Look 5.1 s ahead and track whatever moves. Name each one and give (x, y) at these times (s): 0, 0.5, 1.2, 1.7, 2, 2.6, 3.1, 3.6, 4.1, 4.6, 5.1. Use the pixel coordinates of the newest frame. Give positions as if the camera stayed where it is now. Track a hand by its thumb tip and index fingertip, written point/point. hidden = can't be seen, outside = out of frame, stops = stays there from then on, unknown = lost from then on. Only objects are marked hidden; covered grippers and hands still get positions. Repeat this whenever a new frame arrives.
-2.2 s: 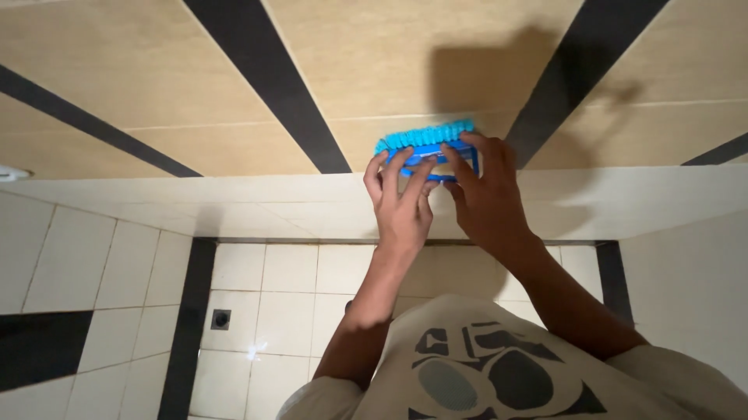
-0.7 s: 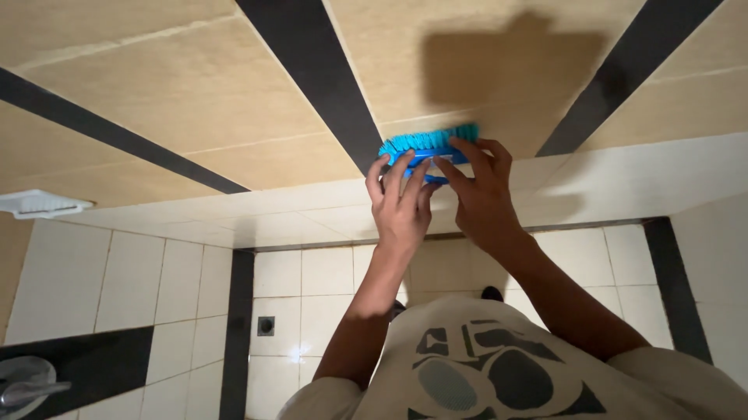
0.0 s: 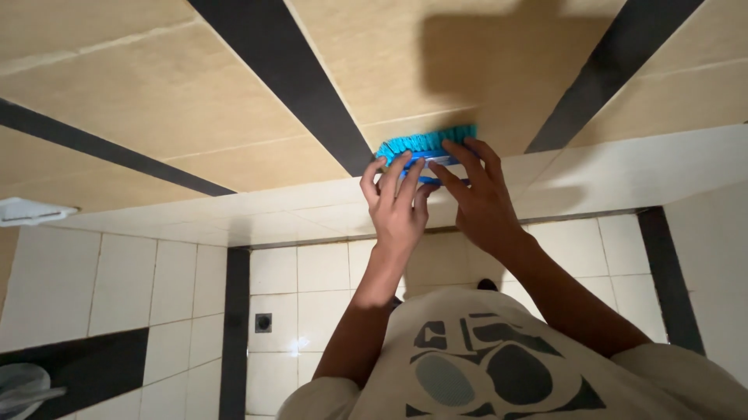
blue scrub brush: (428, 153) (481, 140) (545, 124) (511, 124) (474, 129) (414, 143) (364, 148) (354, 151) (369, 145) (421, 130) (453, 122)
left hand: (427, 184)/(422, 163) (481, 173)/(477, 153) (542, 155)/(543, 142) (515, 156)/(509, 141) (478, 158)/(468, 148) (418, 176)/(408, 160) (367, 178)/(356, 164) (357, 182)/(343, 166) (369, 176)/(357, 162) (422, 163)/(410, 149) (451, 156)/(443, 143)
right hand: (464, 190)/(432, 166) (515, 177)/(489, 158) (582, 161)/(560, 144) (543, 160)/(527, 144) (498, 164)/(487, 150) (439, 177)/(425, 165) (393, 178)/(374, 169) (377, 182)/(363, 172) (397, 177)/(384, 171) (452, 165)/(435, 153) (478, 169)/(471, 149)

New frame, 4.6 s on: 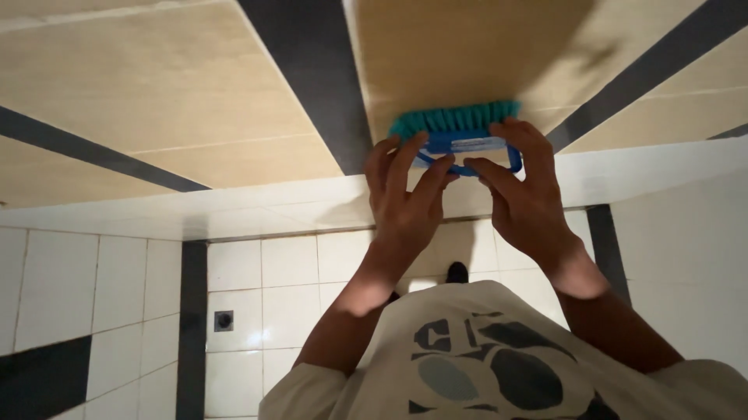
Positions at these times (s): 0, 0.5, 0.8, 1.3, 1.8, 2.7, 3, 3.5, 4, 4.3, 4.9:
blue scrub brush: (458, 138) (494, 132) (517, 116) (527, 115) (512, 119) (487, 136) (504, 130) (544, 125) (551, 124) (534, 125) (472, 134)
left hand: (456, 172)/(448, 159) (489, 168)/(486, 154) (510, 154)/(508, 140) (512, 154)/(518, 139) (503, 160)/(504, 136) (477, 171)/(479, 151) (496, 168)/(505, 151) (530, 165)/(546, 149) (538, 165)/(549, 146) (521, 166)/(526, 143) (464, 174)/(461, 153)
right hand: (485, 176)/(472, 164) (512, 180)/(511, 161) (534, 167)/(535, 146) (543, 165)/(546, 141) (534, 167)/(523, 125) (508, 182)/(500, 142) (527, 178)/(525, 135) (566, 171)/(561, 131) (576, 170)/(562, 134) (564, 173)/(542, 139) (492, 175)/(476, 147)

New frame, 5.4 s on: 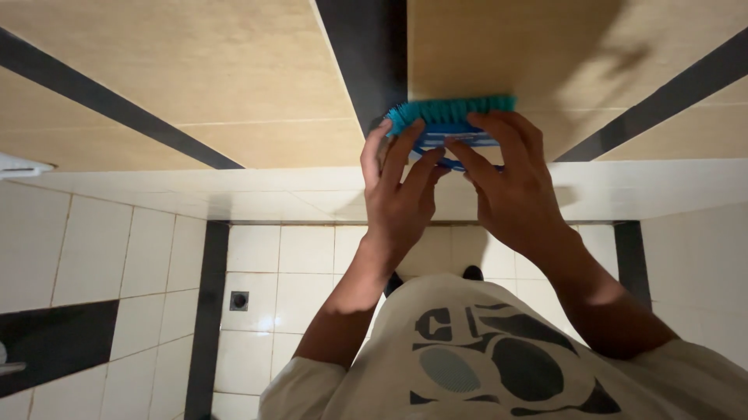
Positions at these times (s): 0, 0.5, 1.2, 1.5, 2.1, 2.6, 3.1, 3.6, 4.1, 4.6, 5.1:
blue scrub brush: (451, 127) (491, 128) (566, 127) (581, 132) (568, 129) (521, 132) (481, 134) (492, 133) (512, 137) (481, 144) (460, 158)
left hand: (444, 169)/(438, 152) (483, 168)/(480, 150) (548, 165)/(555, 146) (562, 170)/(572, 145) (552, 167)/(560, 148) (504, 168)/(512, 146) (466, 171)/(469, 145) (482, 173)/(480, 153) (497, 176)/(502, 157) (467, 183)/(465, 159) (446, 191)/(445, 176)
right hand: (468, 172)/(451, 143) (505, 173)/(491, 145) (575, 177)/(578, 138) (589, 181)/(596, 140) (579, 176)/(581, 140) (530, 179)/(529, 141) (495, 181)/(486, 144) (503, 183)/(502, 147) (524, 187)/(520, 156) (494, 186)/(484, 160) (476, 198)/(465, 172)

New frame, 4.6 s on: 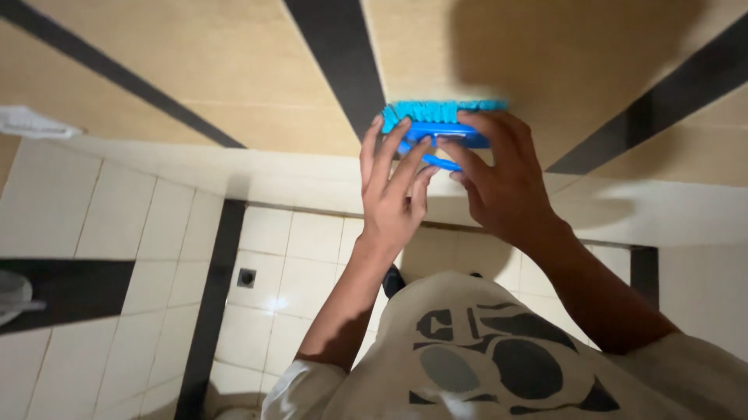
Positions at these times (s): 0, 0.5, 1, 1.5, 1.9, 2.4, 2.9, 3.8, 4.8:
blue scrub brush: (444, 129) (427, 142) (424, 160) (389, 205) (330, 253) (199, 307) (112, 359) (29, 337) outside
left hand: (431, 167)/(427, 142) (413, 174)/(410, 158) (413, 192)/(412, 179) (387, 243)/(380, 226) (339, 282)/(324, 277) (219, 332)/(198, 332) (138, 382)/(114, 382) (58, 353)/(31, 353) outside
right hand: (457, 172)/(442, 144) (440, 183)/(427, 155) (441, 204)/(443, 183) (429, 230)/(420, 225) (370, 275)/(359, 265) (242, 318)/(229, 311) (155, 359)/(142, 356) (65, 329)/(53, 327) outside

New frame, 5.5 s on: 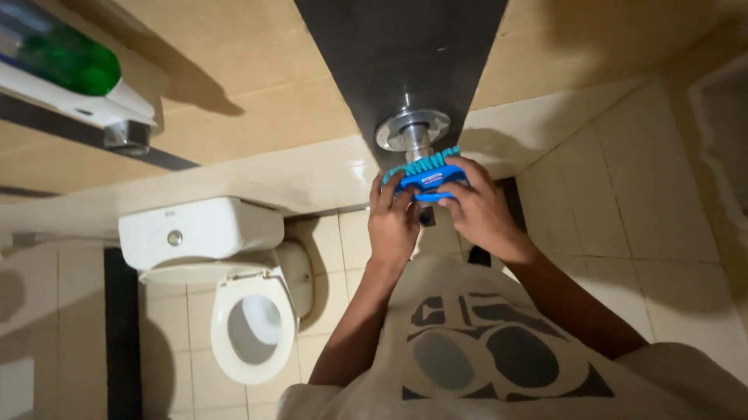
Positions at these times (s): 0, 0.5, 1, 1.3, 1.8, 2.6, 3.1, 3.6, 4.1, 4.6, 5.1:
blue scrub brush: (425, 175) (439, 177) (444, 160) (429, 152) (427, 121) (475, 114) (441, 115) (388, 125) (403, 123) (452, 115) (464, 116)
left hand: (415, 206)/(415, 189) (428, 207)/(429, 194) (433, 186)/(430, 169) (417, 182)/(417, 164) (412, 152)/(413, 136) (466, 143)/(470, 125) (434, 144)/(433, 128) (378, 155)/(378, 141) (395, 155)/(395, 141) (441, 146)/(445, 132) (454, 146)/(456, 132)
right hand: (444, 203)/(443, 194) (461, 205)/(457, 194) (459, 184)/(461, 171) (448, 179)/(449, 164) (442, 152)/(441, 137) (493, 143)/(485, 109) (463, 144)/(450, 111) (406, 155)/(391, 123) (424, 152)/(410, 122) (469, 146)/(462, 112) (481, 147)/(473, 112)

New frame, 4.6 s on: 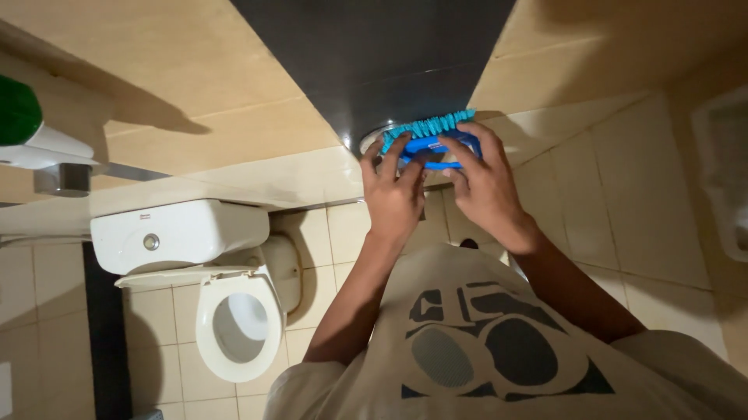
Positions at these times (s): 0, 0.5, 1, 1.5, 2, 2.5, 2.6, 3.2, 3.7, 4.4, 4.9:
blue scrub brush: (431, 140) (444, 141) (402, 143) (377, 150) (360, 162) (358, 156) (360, 151) (374, 137) (377, 142) (438, 135) (485, 133)
left hand: (420, 171)/(424, 157) (433, 172)/(435, 158) (392, 178)/(392, 165) (362, 187)/(355, 165) (359, 193)/(341, 166) (356, 188)/(339, 159) (359, 185)/(340, 155) (369, 173)/(351, 150) (373, 173)/(342, 150) (420, 167)/(408, 142) (470, 164)/(456, 139)
right hand: (450, 172)/(442, 139) (462, 173)/(454, 139) (417, 177)/(419, 142) (380, 182)/(411, 137) (359, 191)/(377, 146) (358, 188)/(371, 139) (360, 186)/(373, 135) (378, 173)/(404, 122) (394, 175)/(429, 123) (455, 166)/(481, 124) (498, 165)/(529, 124)

